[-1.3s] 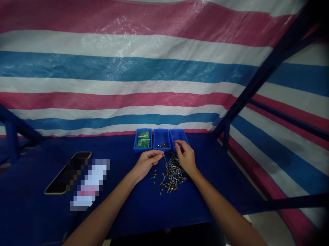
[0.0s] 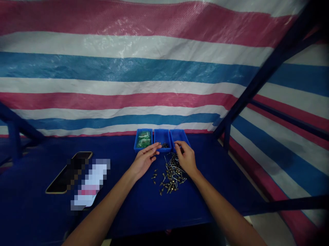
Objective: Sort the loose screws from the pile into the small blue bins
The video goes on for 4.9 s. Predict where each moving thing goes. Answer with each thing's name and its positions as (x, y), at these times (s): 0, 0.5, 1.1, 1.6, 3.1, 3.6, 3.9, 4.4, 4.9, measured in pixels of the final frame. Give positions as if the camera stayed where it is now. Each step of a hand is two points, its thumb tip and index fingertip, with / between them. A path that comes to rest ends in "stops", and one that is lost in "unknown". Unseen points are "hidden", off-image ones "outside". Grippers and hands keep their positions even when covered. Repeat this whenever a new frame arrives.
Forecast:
small metal screw: hidden hidden hidden (167, 155) (180, 144) (183, 144) (181, 144) (177, 144) (175, 146)
left hand: (157, 149)/(158, 143) (158, 150)/(162, 147) (160, 158)/(162, 161) stops
right hand: (177, 145)/(173, 143) (175, 147)/(173, 148) (171, 158)/(173, 158) (169, 151)/(168, 154) (179, 142)/(180, 142) (178, 143)/(179, 144) (177, 143)/(180, 145) (176, 144)/(178, 145) (174, 146)/(177, 147)

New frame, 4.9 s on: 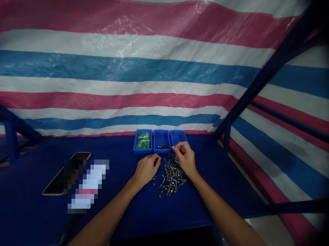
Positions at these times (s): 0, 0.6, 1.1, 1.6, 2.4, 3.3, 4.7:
left hand: (159, 158)/(159, 161) (159, 158)/(160, 161) (159, 158)/(159, 162) (159, 159)/(160, 161) (164, 163)/(163, 163) (167, 168)/(170, 166) (159, 159)/(163, 157)
right hand: (173, 147)/(177, 149) (176, 146)/(172, 143) (173, 147)/(175, 150) (174, 147)/(173, 149) stops

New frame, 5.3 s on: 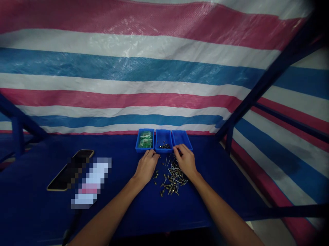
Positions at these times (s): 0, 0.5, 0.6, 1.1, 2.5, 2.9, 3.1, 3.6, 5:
small metal screw: (159, 156) (161, 158) (162, 157) (162, 151) (161, 148) hidden hidden hidden hidden
left hand: (158, 157)/(161, 157) (160, 157)/(161, 159) (161, 156)/(160, 160) (162, 153)/(166, 154) (159, 151)/(164, 149) (162, 154)/(165, 155) (168, 168)/(165, 164) (164, 162)/(167, 159) (166, 165)/(164, 163)

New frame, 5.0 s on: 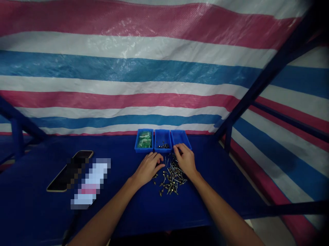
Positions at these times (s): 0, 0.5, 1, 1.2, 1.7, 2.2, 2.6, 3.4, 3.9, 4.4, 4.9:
small metal screw: hidden hidden hidden hidden hidden (162, 160) (163, 157) (160, 154) (161, 154) (163, 154) (159, 153)
left hand: (165, 164)/(163, 162) (157, 167)/(162, 164) (157, 164)/(160, 160) (156, 164)/(159, 160) (160, 162)/(164, 159) (161, 159)/(161, 161) (162, 158)/(162, 159) (159, 154)/(160, 159) (160, 155)/(162, 156) (161, 154)/(163, 156) (159, 149)/(158, 158)

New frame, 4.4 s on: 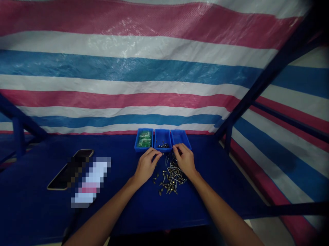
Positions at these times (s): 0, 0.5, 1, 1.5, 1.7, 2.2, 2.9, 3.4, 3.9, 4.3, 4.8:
small metal screw: (162, 154) (159, 153) (160, 151) (155, 147) (156, 146) hidden hidden hidden hidden hidden hidden
small metal screw: hidden hidden hidden (157, 165) (157, 165) (159, 164) (162, 161) (159, 153) (161, 155) (163, 155) (164, 155)
left hand: (161, 154)/(162, 156) (159, 149)/(158, 158) (160, 150)/(160, 156) (155, 148)/(155, 147) (155, 148)/(156, 146) (156, 165)/(159, 163) (161, 161)/(162, 162) (160, 151)/(160, 155) (161, 151)/(155, 164) (164, 154)/(162, 159) (163, 155)/(164, 157)

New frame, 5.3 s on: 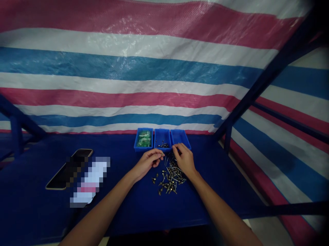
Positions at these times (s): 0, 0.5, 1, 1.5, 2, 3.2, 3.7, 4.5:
small metal screw: (163, 155) (163, 154) (166, 157) (165, 157) (160, 153) (156, 146) hidden hidden
left hand: (163, 154)/(164, 155) (163, 155)/(164, 155) (166, 159)/(167, 157) (165, 157)/(166, 156) (161, 151)/(161, 155) (155, 147)/(155, 147) (159, 151)/(160, 151) (157, 155)/(159, 155)
right hand: (175, 147)/(172, 149) (175, 147)/(172, 149) (175, 147)/(172, 149) (175, 147)/(172, 149) (176, 147)/(173, 149) (176, 146)/(173, 148) (174, 148)/(170, 148) (174, 156)/(172, 156)

